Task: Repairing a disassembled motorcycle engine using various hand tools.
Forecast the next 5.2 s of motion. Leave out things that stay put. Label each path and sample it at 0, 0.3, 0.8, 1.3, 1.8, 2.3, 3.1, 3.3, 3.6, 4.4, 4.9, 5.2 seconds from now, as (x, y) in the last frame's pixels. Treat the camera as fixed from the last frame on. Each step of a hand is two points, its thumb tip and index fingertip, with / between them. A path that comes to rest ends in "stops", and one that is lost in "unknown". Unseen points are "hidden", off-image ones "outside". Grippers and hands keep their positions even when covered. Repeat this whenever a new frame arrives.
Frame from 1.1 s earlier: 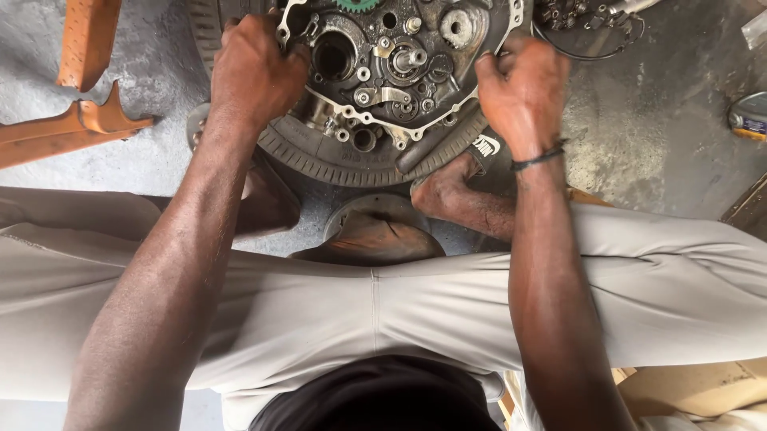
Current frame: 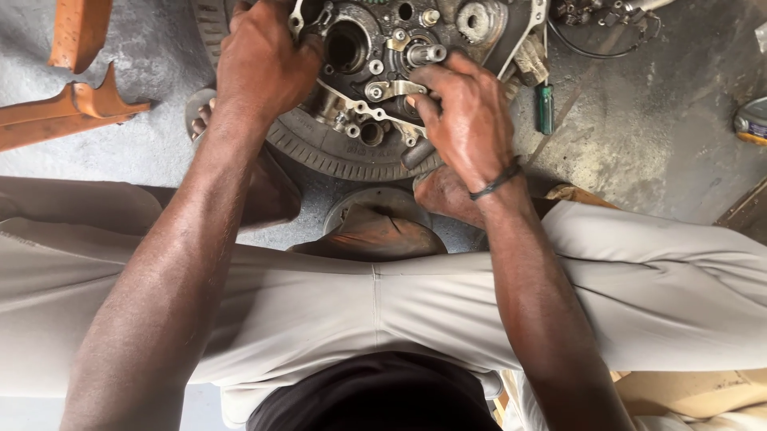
short-handled sledge hammer: (523, 72) (523, 72) (525, 73) (527, 74) (550, 74) (477, 105) (519, 115) (459, 113) (494, 113) (508, 112) (504, 97) (463, 97)
open engine crankcase with green gear: (401, 43) (403, 44) (407, 45) (414, 43) (406, 44) (404, 41) (400, 34) (397, 41) (401, 33) (396, 36) (398, 32) (397, 27)
left hand: (310, 45)/outside (310, 43)/outside (311, 43)/outside (316, 40)/outside (313, 39)/(285, 9) (309, 42)/(286, 13) (310, 44)/(286, 23) (310, 44)/(283, 22) (314, 45)/(290, 23) (310, 41)/(288, 23) (309, 45)/(289, 33) (308, 42)/(289, 27)
right hand: (415, 99)/(418, 78) (412, 108)/(418, 87) (456, 74)/(456, 70) (508, 96)/(514, 80) (551, 61)/(547, 63) (452, 133)/(450, 115) (473, 132)/(463, 109) (447, 124)/(439, 111) (459, 130)/(453, 108) (479, 137)/(466, 114) (475, 110)/(457, 98) (452, 102)/(435, 103)

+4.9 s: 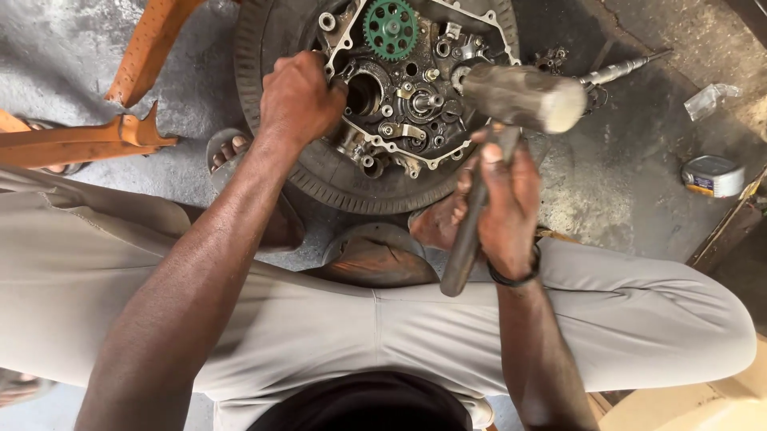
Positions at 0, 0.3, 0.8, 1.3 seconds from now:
short-handled sledge hammer: (503, 138) (469, 137) (510, 140) (484, 155)
left hand: (334, 90)/(316, 80) (334, 88)/(317, 75) (334, 83)/(316, 59) (335, 84)/(315, 62)
right hand: (482, 147)/(465, 137) (461, 140)/(445, 141) (491, 151)/(474, 143) (469, 170)/(458, 150)

